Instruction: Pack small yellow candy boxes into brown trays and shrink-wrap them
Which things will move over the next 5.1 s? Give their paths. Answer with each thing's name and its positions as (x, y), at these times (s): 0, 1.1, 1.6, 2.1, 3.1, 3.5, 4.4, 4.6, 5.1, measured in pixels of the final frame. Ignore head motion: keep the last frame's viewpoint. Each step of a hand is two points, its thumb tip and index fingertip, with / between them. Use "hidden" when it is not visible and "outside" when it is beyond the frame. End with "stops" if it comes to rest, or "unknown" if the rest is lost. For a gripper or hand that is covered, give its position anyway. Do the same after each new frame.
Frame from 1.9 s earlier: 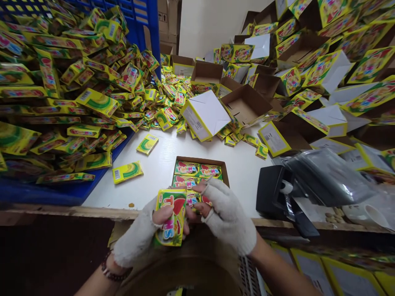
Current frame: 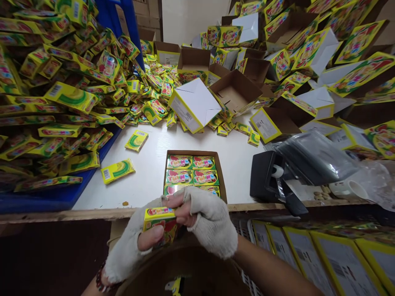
small yellow candy box: (160, 224) (168, 199) (173, 194) (175, 196) stops
small yellow candy box: (118, 171) (118, 171) (118, 171) (118, 171) (176, 149) (168, 159) hidden hidden hidden
small yellow candy box: (136, 141) (136, 141) (136, 141) (136, 141) (135, 138) (156, 158) (175, 174) (175, 174) hidden
left hand: (167, 224)/(181, 203) (168, 204)/(162, 187) (170, 197)/(172, 192) (166, 194)/(163, 178) (146, 141)/(142, 139) (159, 137)/(167, 153) (141, 177)/(142, 164) (94, 164)/(99, 159) (134, 150)/(135, 129)
right hand: (176, 219)/(174, 221) (167, 211)/(172, 199) (180, 199)/(177, 195) (175, 183)/(177, 189) (173, 145)/(172, 144) (177, 157)/(169, 156) (171, 170)/(171, 176) (171, 169)/(172, 176) (154, 164)/(152, 156)

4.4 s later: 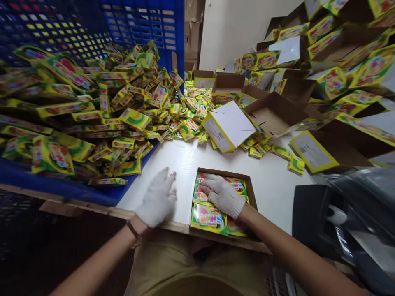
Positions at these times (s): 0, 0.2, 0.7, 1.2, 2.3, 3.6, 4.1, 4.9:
small yellow candy box: hidden hidden (189, 181) (197, 174) (206, 176) (209, 174) stops
small yellow candy box: hidden hidden hidden (183, 159) (213, 216) (208, 216) stops
small yellow candy box: (108, 181) (108, 181) (108, 181) (108, 181) (108, 181) hidden (198, 191) (242, 201)
left hand: (174, 188)/(175, 176) (139, 170)/(142, 166) (176, 165)/(177, 146) (175, 159)/(175, 153) (217, 215)/(216, 210) (124, 188)/(129, 189) (151, 163)/(150, 157) (187, 193)/(187, 187)
right hand: (202, 187)/(201, 192) (202, 186)/(201, 193) (190, 180)/(188, 172) (205, 175)/(206, 172) (209, 173)/(205, 166) (220, 186)/(232, 169) (207, 190)/(205, 177) (253, 210)/(241, 197)

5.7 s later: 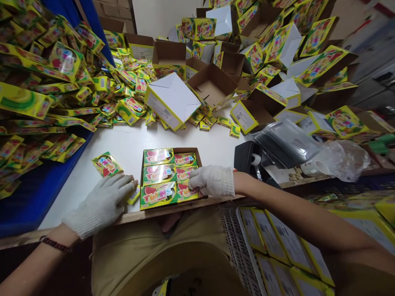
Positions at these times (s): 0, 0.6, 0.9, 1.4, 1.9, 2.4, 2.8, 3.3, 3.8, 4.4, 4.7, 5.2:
small yellow candy box: (131, 194) (141, 185) (189, 175) (187, 192) (191, 190) stops
small yellow candy box: (107, 165) (107, 165) (107, 165) (110, 170) (123, 162) (186, 161) (191, 168) (186, 169) stops
small yellow candy box: hidden hidden hidden hidden hidden hidden hidden (94, 142) (166, 156) (178, 156) stops
left hand: (121, 201)/(137, 186) (145, 195)/(136, 165) (133, 173)/(134, 154) (102, 172)/(116, 163) (127, 168)/(115, 142) (121, 158)/(117, 146) (89, 148)/(71, 142) (110, 148)/(91, 141) (161, 161)/(153, 142) (172, 174)/(169, 161) (169, 178)/(167, 166) (169, 179)/(167, 168)
right hand: (198, 192)/(192, 192) (174, 182)/(160, 169) (198, 172)/(188, 165) (185, 191)/(183, 185) (184, 180)/(179, 177) (186, 156)/(177, 145) (185, 163)/(177, 164) (183, 172)/(183, 172) (175, 150)/(174, 142) unknown

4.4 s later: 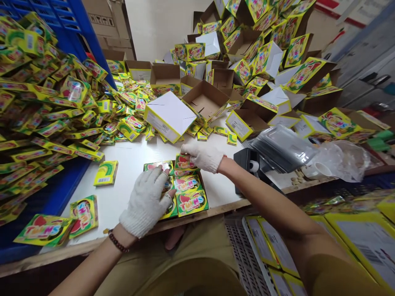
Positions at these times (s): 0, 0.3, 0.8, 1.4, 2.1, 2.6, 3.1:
small yellow candy box: (106, 173) (106, 173) (106, 173) (106, 173) (108, 173) (169, 177) (184, 182)
left hand: (172, 186)/(169, 174) (169, 190)/(167, 178) (169, 191)/(167, 181) (169, 193)/(168, 183) (116, 175)/(109, 173) (141, 199)/(150, 191) unknown

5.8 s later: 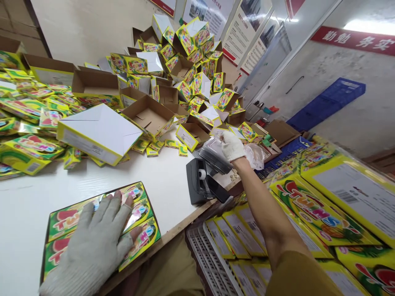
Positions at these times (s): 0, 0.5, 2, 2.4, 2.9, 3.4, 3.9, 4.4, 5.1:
brown cardboard tray with yellow sides: (100, 232) (100, 232) (100, 232) (100, 232) (100, 232) (100, 232) (100, 232) (109, 232) (132, 191)
clear plastic cover sheet: (216, 146) (91, 156) (108, 234) (106, 234) (104, 233) (106, 231) (107, 232) (108, 232) (130, 188)
left hand: (132, 226)/(137, 199) (38, 168)/(44, 148) (155, 220)/(151, 192) (153, 215)/(150, 192) (152, 214)/(151, 191) (153, 216)/(150, 192) (148, 207)/(150, 193) (128, 243)/(142, 216) (138, 221)/(144, 220)
right hand: (221, 140)/(218, 140) (129, 159)/(129, 157) (157, 237)/(150, 228) (215, 187)/(213, 193) (212, 202)/(213, 210) (192, 214)/(199, 220) (152, 210)/(162, 208) (154, 218)/(161, 217) (212, 195)/(212, 201)

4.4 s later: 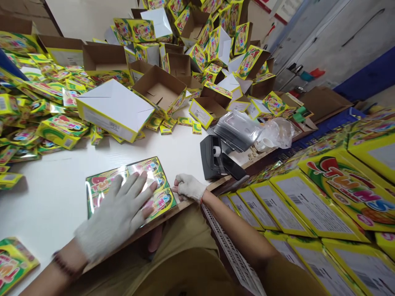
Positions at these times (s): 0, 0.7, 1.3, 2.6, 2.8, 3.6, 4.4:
brown cardboard tray with yellow sides: (130, 196) (146, 163) (146, 162) (146, 166) (151, 166) (155, 160) (157, 155)
clear plastic cover sheet: (130, 196) (145, 161) (145, 160) (145, 163) (151, 163) (154, 158) (156, 153)
left hand: (147, 205)/(157, 185) (154, 189)/(160, 189) (151, 194)/(155, 193) (116, 161)/(111, 157) (125, 175)/(124, 177) (151, 189)/(152, 191) (156, 184)/(163, 184)
right hand: (169, 188)/(175, 187) (225, 170)/(225, 177) (209, 192)/(215, 201) (168, 161)/(179, 161) (165, 163)/(168, 150) (223, 165)/(218, 161) (222, 177)/(221, 182)

